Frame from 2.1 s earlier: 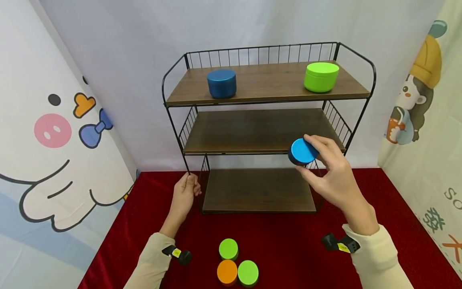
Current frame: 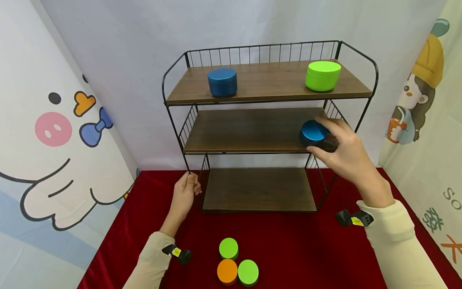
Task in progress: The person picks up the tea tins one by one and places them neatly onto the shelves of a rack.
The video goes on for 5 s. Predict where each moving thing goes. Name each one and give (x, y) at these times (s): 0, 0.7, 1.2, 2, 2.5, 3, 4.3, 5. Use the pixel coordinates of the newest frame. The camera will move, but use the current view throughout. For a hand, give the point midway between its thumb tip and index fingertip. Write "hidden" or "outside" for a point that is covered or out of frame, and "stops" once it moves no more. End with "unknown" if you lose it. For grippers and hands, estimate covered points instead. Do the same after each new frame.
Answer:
right hand: (304, 135) (304, 136) (303, 137) (310, 142) (305, 166) (281, 198) (250, 255) (244, 262)

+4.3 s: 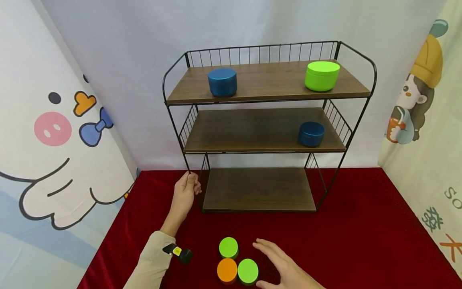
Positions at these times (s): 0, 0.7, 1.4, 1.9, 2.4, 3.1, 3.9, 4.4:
right hand: (250, 254) (244, 262) (242, 265) (241, 268) unknown

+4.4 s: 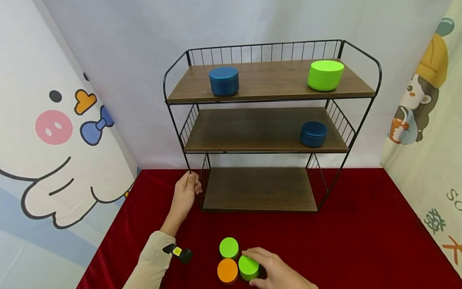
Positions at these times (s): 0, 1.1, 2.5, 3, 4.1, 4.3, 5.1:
round lime green tea tin: (249, 267) (245, 229) (238, 183) (234, 169) (227, 141) (226, 138) (224, 134)
right hand: (240, 260) (238, 225) (232, 184) (226, 171) (220, 143) (220, 140) (218, 136)

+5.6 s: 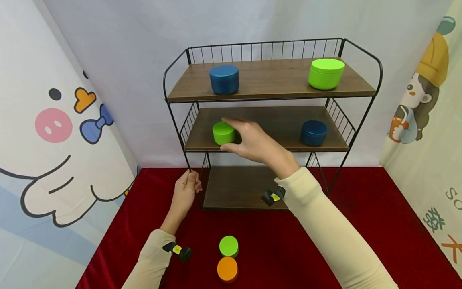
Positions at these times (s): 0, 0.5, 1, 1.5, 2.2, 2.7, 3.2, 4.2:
right hand: (219, 135) (219, 135) (222, 134) (237, 139) (240, 171) (240, 186) (239, 203) (243, 218)

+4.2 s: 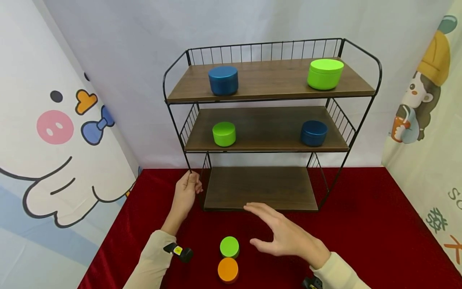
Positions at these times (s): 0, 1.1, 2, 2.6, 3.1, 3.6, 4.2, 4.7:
round orange tea tin: (228, 271) (228, 271) (228, 271) (228, 271) (228, 271) (228, 271) (225, 275) (220, 281)
right hand: (244, 219) (239, 234) (235, 257) (235, 262) (233, 262) (231, 265) (226, 273) (217, 277)

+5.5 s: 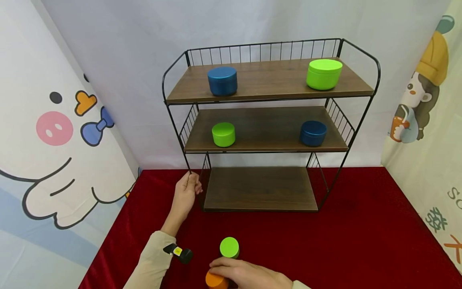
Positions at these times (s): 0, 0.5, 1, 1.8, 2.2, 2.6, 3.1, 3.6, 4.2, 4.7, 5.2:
round orange tea tin: (217, 280) (217, 281) (219, 280) (226, 273) (231, 265) (240, 252) (248, 240) (257, 228) (266, 217) (275, 211) (285, 204)
right hand: (213, 275) (212, 276) (214, 275) (221, 267) (226, 259) (234, 247) (243, 235) (251, 226) (259, 214) (268, 209) (278, 201)

